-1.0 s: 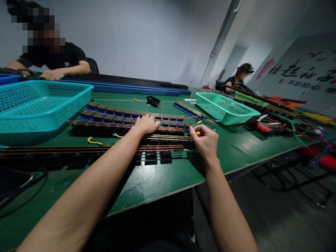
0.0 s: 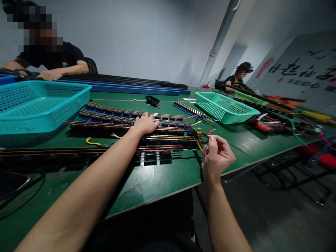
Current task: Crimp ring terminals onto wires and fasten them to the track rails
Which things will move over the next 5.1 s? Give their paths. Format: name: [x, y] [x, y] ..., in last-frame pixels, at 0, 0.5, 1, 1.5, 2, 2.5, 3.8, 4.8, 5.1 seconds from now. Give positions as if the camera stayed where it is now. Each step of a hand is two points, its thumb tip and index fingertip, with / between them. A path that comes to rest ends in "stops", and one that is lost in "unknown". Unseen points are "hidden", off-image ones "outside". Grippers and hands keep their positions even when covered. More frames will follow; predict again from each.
yellow-handled pliers: [200, 139] [198, 141] [191, 140] [197, 142] [198, 141] [191, 138] [191, 141] stops
right hand: [213, 139]/[209, 137] [215, 143]/[209, 142] [196, 145]/[193, 151] [209, 142]/[205, 142] [205, 141]/[206, 138] [188, 144]/[190, 151] [190, 146]/[189, 136] [188, 146]/[195, 132] [190, 145]/[191, 137]

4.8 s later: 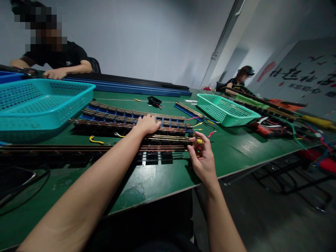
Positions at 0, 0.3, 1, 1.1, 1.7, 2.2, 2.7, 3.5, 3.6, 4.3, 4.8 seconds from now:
yellow-handled pliers: [197, 141] [195, 142] [192, 142] [192, 142] [201, 142] [206, 142] [221, 150] [203, 148] [202, 148] [214, 146] [219, 147]
right hand: [190, 147]/[197, 133] [192, 146]/[193, 138] [184, 151]/[181, 149] [184, 151]/[181, 149] [213, 140]/[210, 143] [204, 146]/[210, 139] [213, 157]/[232, 145] [198, 148]/[198, 145] [196, 151]/[196, 147] [222, 144]/[220, 145] [213, 151]/[226, 141]

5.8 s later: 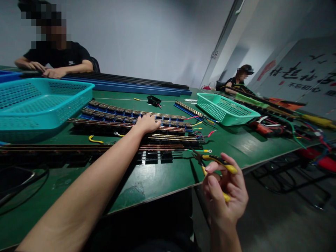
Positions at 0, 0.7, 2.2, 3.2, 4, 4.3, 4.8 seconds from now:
yellow-handled pliers: [207, 164] [188, 162] [213, 167] [199, 112] [187, 119] [190, 117] [200, 112]
right hand: [209, 174]/[222, 156] [182, 183]/[174, 169] [214, 180]/[237, 172] [194, 111]/[199, 105] [182, 120]/[181, 119] [186, 117]/[185, 116] [200, 111]/[202, 107]

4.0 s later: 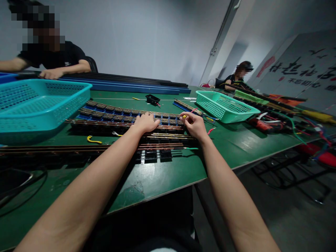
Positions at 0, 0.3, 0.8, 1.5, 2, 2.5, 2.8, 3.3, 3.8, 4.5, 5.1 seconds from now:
yellow-handled pliers: [185, 118] [189, 115] [199, 110] [208, 116] [203, 117] [188, 121] [204, 117] [211, 128] [194, 132] [186, 137] [204, 129]
right hand: [180, 119]/[180, 118] [184, 115]/[184, 114] [198, 109]/[200, 105] [217, 109]/[215, 106] [200, 114]/[199, 111] [184, 122]/[184, 121] [205, 112]/[203, 112] [218, 130]/[221, 121] [190, 134]/[190, 130] [183, 141]/[180, 135] [211, 127]/[211, 124]

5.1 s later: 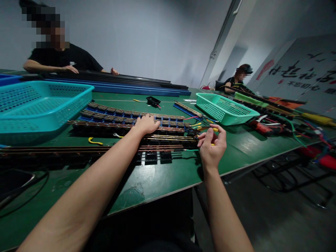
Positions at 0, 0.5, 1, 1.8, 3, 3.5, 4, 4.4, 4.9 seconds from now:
yellow-handled pliers: [204, 131] [207, 134] [221, 143] [214, 141] [214, 144] [213, 157] [200, 160] [191, 165] [199, 162]
right hand: [211, 129]/[211, 126] [220, 129]/[219, 127] [242, 143]/[239, 134] [221, 139]/[222, 133] [234, 142]/[229, 141] [220, 162]/[235, 153] [201, 165]/[207, 157] [186, 177]/[184, 170] [199, 168]/[203, 160]

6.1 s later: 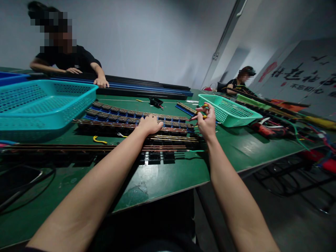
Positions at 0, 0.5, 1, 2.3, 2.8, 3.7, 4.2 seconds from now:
yellow-handled pliers: [202, 111] [196, 115] [186, 122] [210, 116] [211, 117] [184, 129] [209, 120]
right hand: [198, 113]/[203, 104] [191, 116]/[193, 113] [184, 126]/[181, 123] [212, 109]/[215, 106] [217, 109]/[218, 106] [181, 131]/[180, 129] [214, 112]/[213, 112]

